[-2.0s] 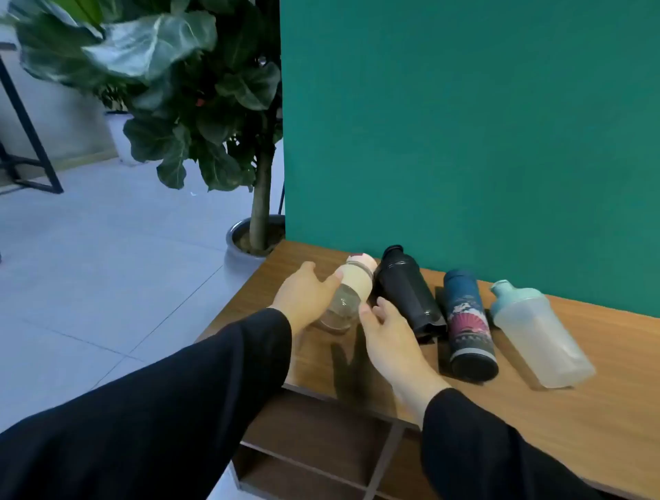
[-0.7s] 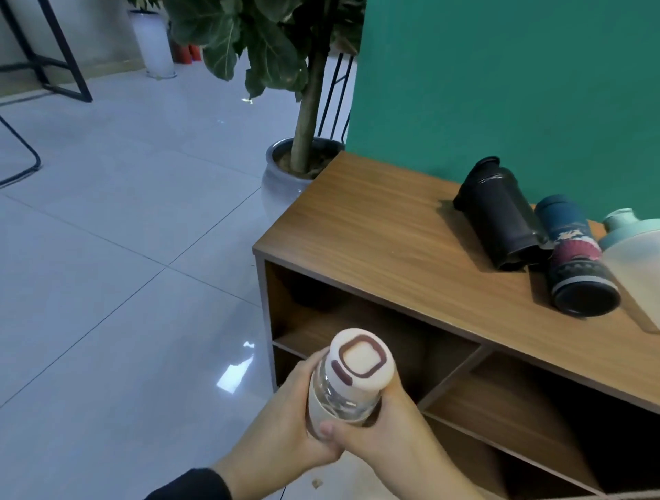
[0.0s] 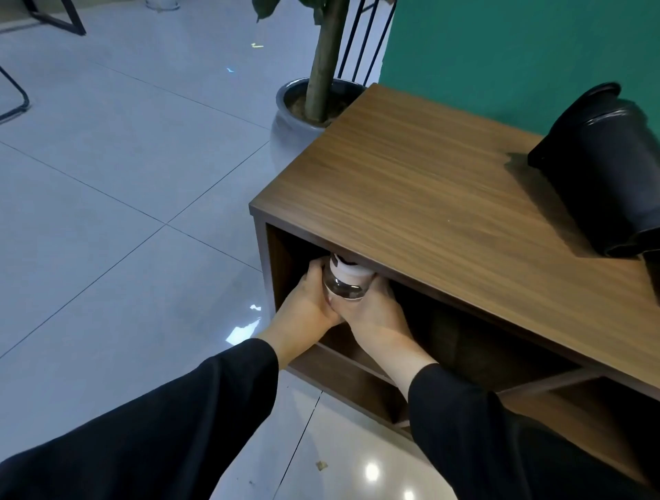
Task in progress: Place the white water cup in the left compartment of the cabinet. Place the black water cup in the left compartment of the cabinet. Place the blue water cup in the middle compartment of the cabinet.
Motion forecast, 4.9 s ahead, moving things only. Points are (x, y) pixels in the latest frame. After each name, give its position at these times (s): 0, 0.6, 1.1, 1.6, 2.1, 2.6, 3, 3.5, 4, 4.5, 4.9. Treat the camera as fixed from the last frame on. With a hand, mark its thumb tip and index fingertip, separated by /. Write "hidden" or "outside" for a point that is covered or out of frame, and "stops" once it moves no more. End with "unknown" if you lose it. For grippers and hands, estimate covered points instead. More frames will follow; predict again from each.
glass cup with white lid and cream sleeve: (348, 279) (342, 286) (337, 288) stops
black shaker bottle: (604, 173) (604, 173) (604, 173) (612, 172) (643, 399) (431, 388) (428, 334) (424, 328) (431, 335) stops
left hand: (361, 317)/(336, 269) (348, 308)/(331, 275) (482, 373)/(471, 378) (590, 167)/(541, 174) outside (440, 446)/(422, 357) (429, 367)/(419, 305) (424, 356)/(404, 292) (458, 385)/(451, 419) outside outside
right hand: (327, 296)/(362, 279) (341, 301)/(361, 271) outside (589, 166)/(635, 165) outside (416, 451)/(448, 375) (414, 358)/(461, 327) (408, 350)/(445, 325) (478, 402)/(449, 405) outside outside

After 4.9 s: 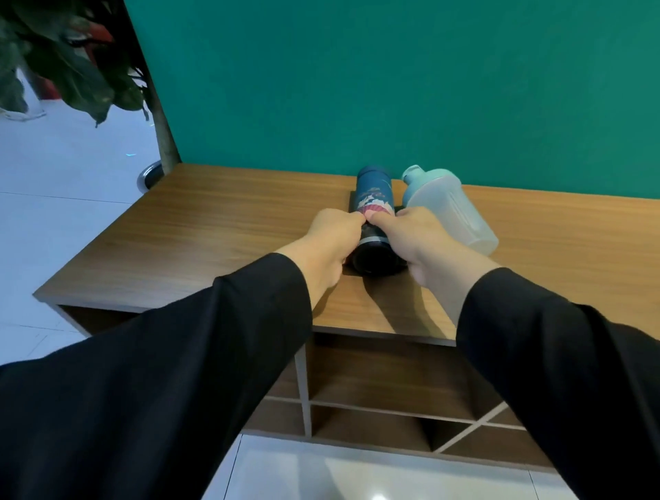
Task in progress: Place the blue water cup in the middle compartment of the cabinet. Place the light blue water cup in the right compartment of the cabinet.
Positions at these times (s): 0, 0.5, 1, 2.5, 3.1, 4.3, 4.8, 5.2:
dark blue patterned thermos: (375, 218) (380, 260) (388, 426) (351, 353) stops
translucent shaker with light blue lid: (449, 209) (449, 209) (449, 209) (449, 209) (444, 200) (436, 360) stops
left hand: (364, 214)/(360, 218) (430, 286)/(395, 250) (400, 480)/(390, 412) (377, 417)/(404, 394) (398, 298)/(381, 253) (445, 388)/(422, 341) (448, 383)/(423, 340) (440, 382)/(410, 338)
right hand: (367, 206)/(376, 220) (420, 305)/(409, 235) (370, 465)/(389, 395) (450, 399)/(443, 430) (432, 224)/(465, 205) (425, 390)/(448, 348) (429, 381)/(452, 344) (427, 387)/(449, 356)

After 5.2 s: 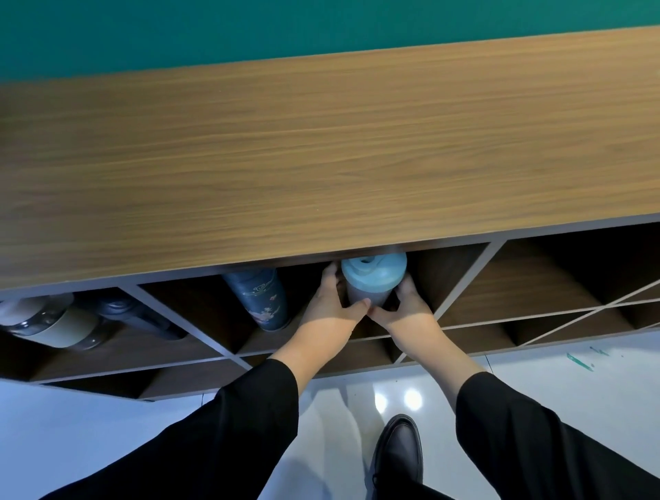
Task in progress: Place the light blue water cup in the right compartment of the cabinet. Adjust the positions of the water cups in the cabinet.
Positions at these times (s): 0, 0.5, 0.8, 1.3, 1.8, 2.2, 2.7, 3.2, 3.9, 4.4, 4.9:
black shaker bottle: (136, 313) (136, 313) (136, 313) (136, 313) (136, 313) (136, 313) (136, 313) (136, 313) (136, 313) (136, 313) (154, 314)
dark blue patterned thermos: (259, 296) (259, 296) (259, 296) (259, 296) (259, 296) (261, 293) (277, 288) (281, 288) stops
left hand: (371, 302)/(338, 261) (344, 294)/(336, 264) (347, 309)/(341, 274) (366, 319)/(349, 271) (252, 350)/(257, 343) (263, 344)/(248, 302) (269, 335)/(260, 295) (269, 343)/(262, 300) (252, 374)/(261, 394) (100, 347)/(87, 316) (132, 329)/(127, 291)
right hand: (362, 310)/(385, 271) (376, 307)/(400, 278) (379, 302)/(393, 267) (382, 308)/(390, 274) (335, 328)/(334, 314) (285, 326)/(289, 284) (303, 328)/(302, 286) (307, 331)/(302, 289) (284, 339)/(290, 358) (152, 359)/(177, 308) (163, 345)/(191, 294)

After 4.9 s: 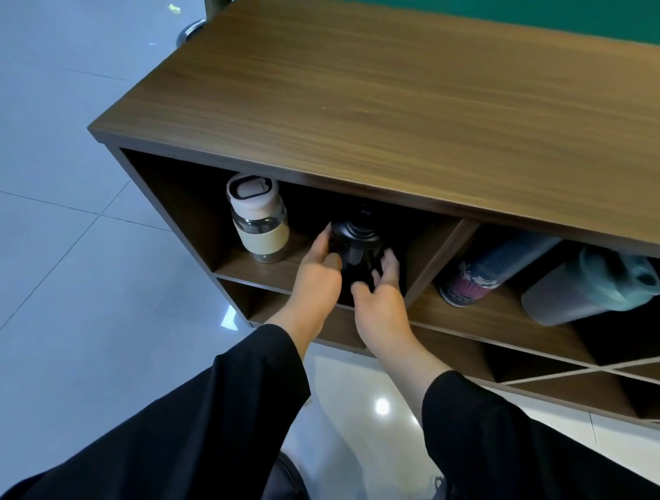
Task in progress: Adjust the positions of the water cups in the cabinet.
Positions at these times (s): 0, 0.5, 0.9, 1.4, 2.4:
left hand: (334, 260)/(332, 222) (334, 263)/(329, 231) (218, 233)/(231, 234) (234, 241)/(244, 218) (235, 254)/(244, 221)
right hand: (356, 284)/(388, 246) (354, 291)/(384, 252) (302, 288)/(307, 262) (260, 258)/(283, 223) (276, 266)/(289, 228)

